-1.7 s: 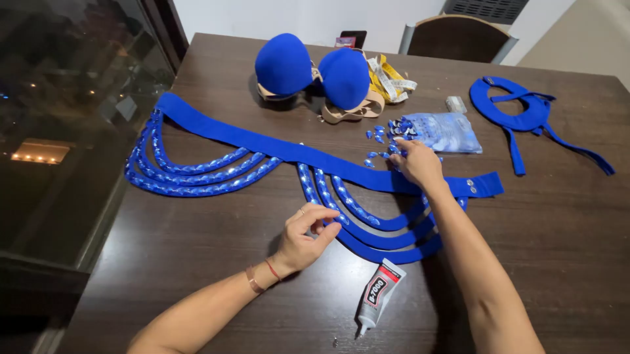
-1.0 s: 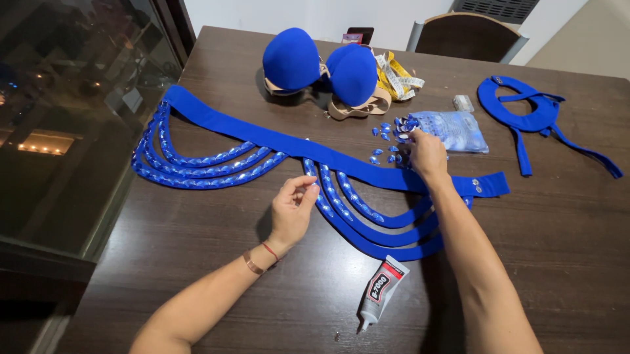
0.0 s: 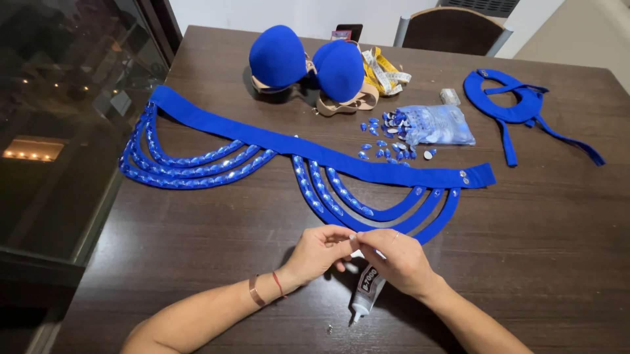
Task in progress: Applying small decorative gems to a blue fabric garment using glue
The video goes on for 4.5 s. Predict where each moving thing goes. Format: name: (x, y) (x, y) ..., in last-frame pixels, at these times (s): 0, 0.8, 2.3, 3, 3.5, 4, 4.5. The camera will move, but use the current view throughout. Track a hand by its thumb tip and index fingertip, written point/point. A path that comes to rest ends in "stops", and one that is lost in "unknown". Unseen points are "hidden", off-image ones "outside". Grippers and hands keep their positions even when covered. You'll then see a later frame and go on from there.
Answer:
B-7000 glue tube: (367, 288) (378, 280) (409, 240) (401, 252) (403, 255) stops
blue oval gem with silver back: (353, 242) (336, 215) (347, 232) stops
left hand: (357, 243)/(357, 240) (337, 222)/(337, 210) (346, 238)/(351, 223) stops
right hand: (364, 244)/(361, 240) (377, 283)/(369, 277) (381, 245)/(388, 226) (372, 245)/(378, 235) (374, 246)/(379, 239) (376, 241)/(382, 235) (379, 241)/(384, 235)

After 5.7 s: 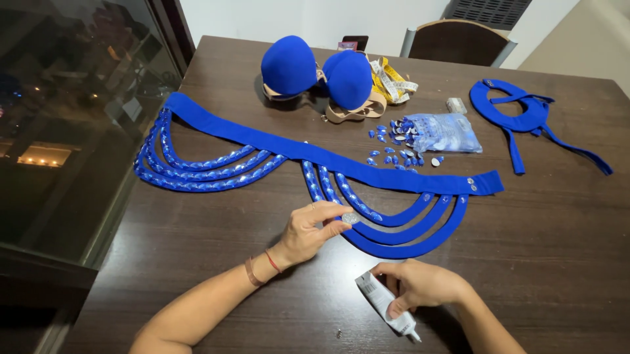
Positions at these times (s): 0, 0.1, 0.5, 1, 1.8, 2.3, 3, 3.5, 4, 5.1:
blue oval gem with silver back: (349, 218) (352, 223) (364, 241) (364, 234) (348, 227) (338, 223) (340, 225) (338, 224) hidden (340, 221)
left hand: (347, 224)/(351, 208) (351, 228)/(354, 213) (360, 243)/(366, 232) (350, 228)/(365, 223) (319, 229)/(318, 227) (320, 234)/(324, 229) (322, 240)/(328, 232) (321, 240)/(326, 231) (320, 240)/(326, 231) (317, 228)/(313, 213)
right hand: (390, 315)/(375, 282) (386, 305)/(377, 266) (373, 234)/(366, 240) (368, 233)/(364, 233) (337, 226)/(340, 222) (340, 228)/(341, 220) (346, 231)/(345, 223) (344, 227)/(342, 218) (340, 226)/(340, 220) (397, 153)/(396, 140)

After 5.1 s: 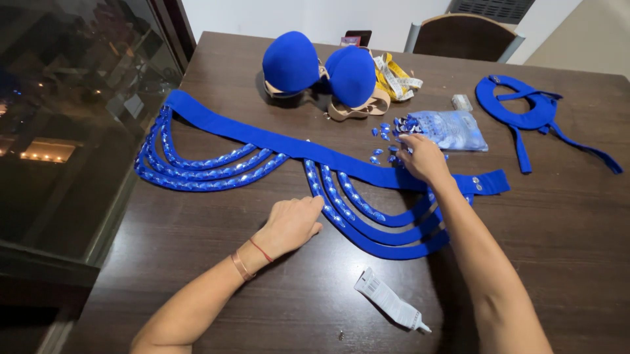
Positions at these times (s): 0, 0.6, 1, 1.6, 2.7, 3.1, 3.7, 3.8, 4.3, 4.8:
B-7000 glue tube: (390, 301) (390, 301) (390, 301) (390, 301) (413, 263) (426, 222) (424, 247) (423, 247) (425, 248) (427, 250)
blue oval gem with silver back: hidden hidden hidden (370, 256) (348, 214) (358, 227) (365, 238) stops
left hand: (318, 228)/(314, 213) (301, 190)/(295, 187) (335, 210)/(332, 209) (374, 265)/(379, 258) (348, 223)/(348, 211) (358, 234)/(359, 218) (362, 247)/(366, 234) stops
right hand: (400, 152)/(399, 138) (409, 132)/(405, 134) (396, 154)/(392, 145) (376, 266)/(378, 255) (407, 270)/(405, 270) (435, 219)/(424, 203) (431, 247)/(422, 238) (430, 248)/(422, 237) (433, 249)/(423, 240) (434, 252)/(423, 245)

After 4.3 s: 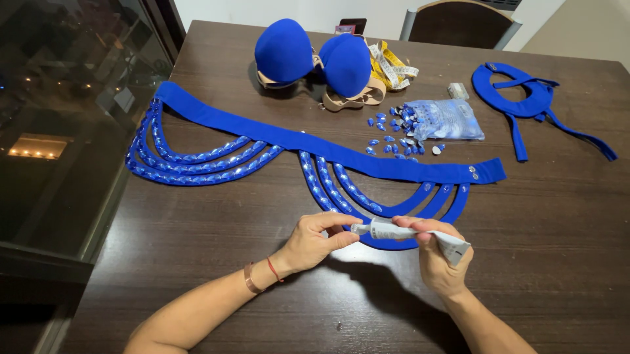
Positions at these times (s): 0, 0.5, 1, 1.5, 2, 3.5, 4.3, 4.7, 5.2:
B-7000 glue tube: (417, 235) (420, 238) (422, 239) (423, 237) (417, 243) (385, 282) stops
blue oval gem with silver back: (358, 229) (358, 229) (357, 228) (357, 226) (358, 226) hidden (354, 213) stops
left hand: (356, 239)/(359, 225) (356, 238)/(359, 224) (356, 238)/(359, 224) (355, 236)/(358, 222) (355, 235)/(358, 222) (356, 246)/(369, 241) (336, 207)/(343, 198) stops
right hand: (425, 235)/(416, 227) (427, 239)/(416, 232) (428, 239)/(418, 233) (431, 237)/(420, 232) (422, 255)/(417, 240) (369, 249)/(363, 249) (360, 218)/(358, 214) (359, 220)/(359, 216) (368, 211)/(368, 204)

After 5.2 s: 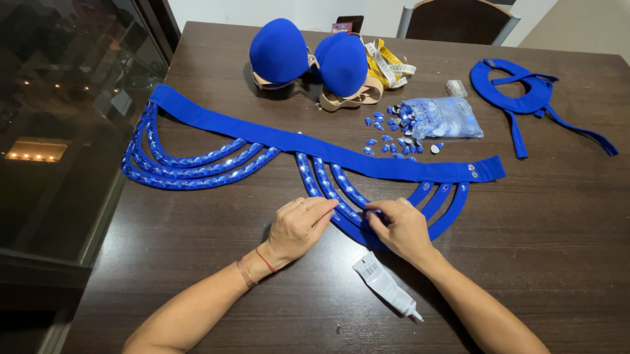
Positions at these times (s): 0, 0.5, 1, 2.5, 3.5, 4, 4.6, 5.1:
B-7000 glue tube: (386, 285) (386, 285) (386, 285) (386, 285) (386, 285) (386, 285) (386, 291) (433, 229)
blue oval gem with silver back: hidden hidden hidden hidden (353, 233) (355, 244) (337, 215) (355, 230)
left hand: (332, 208)/(339, 202) (332, 208)/(338, 203) (332, 208)/(338, 203) (315, 198)/(315, 191) (349, 240)/(355, 229) (354, 249)/(358, 240) (338, 223)/(335, 213) (354, 238)/(355, 228)
right hand: (367, 213)/(366, 206) (356, 220)/(356, 216) (355, 221)/(356, 216) (399, 123)/(400, 124) (358, 234)/(364, 218) (359, 251)/(366, 229) (383, 309)/(379, 287) (413, 244)/(413, 232)

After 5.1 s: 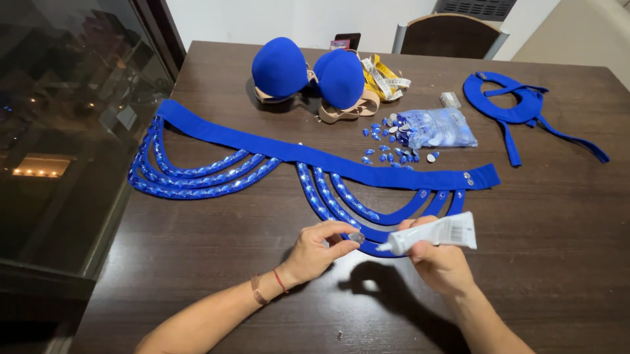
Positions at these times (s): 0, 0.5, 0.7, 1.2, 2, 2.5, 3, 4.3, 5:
B-7000 glue tube: (431, 234) (419, 264) (416, 263) (414, 264) (415, 269) (417, 269) (424, 244) (368, 294) (368, 294)
blue oval gem with silver back: (356, 237) (361, 245) (361, 247) (360, 246) (360, 246) (360, 245) (358, 243) (363, 267) (390, 215)
left hand: (356, 245)/(357, 235) (360, 253)/(362, 242) (361, 254)/(363, 243) (360, 254)/(362, 243) (359, 255)/(362, 242) (359, 254)/(361, 242) (358, 251)/(358, 240) (360, 273)/(361, 262) (355, 264)/(351, 238)
right hand: (412, 250)/(413, 238) (386, 260)/(392, 247) (385, 258)/(391, 246) (385, 259)/(389, 247) (388, 259)/(390, 249) (390, 261)/(392, 251) (392, 247)/(407, 230) (370, 271)/(368, 263) (389, 221)/(391, 211)

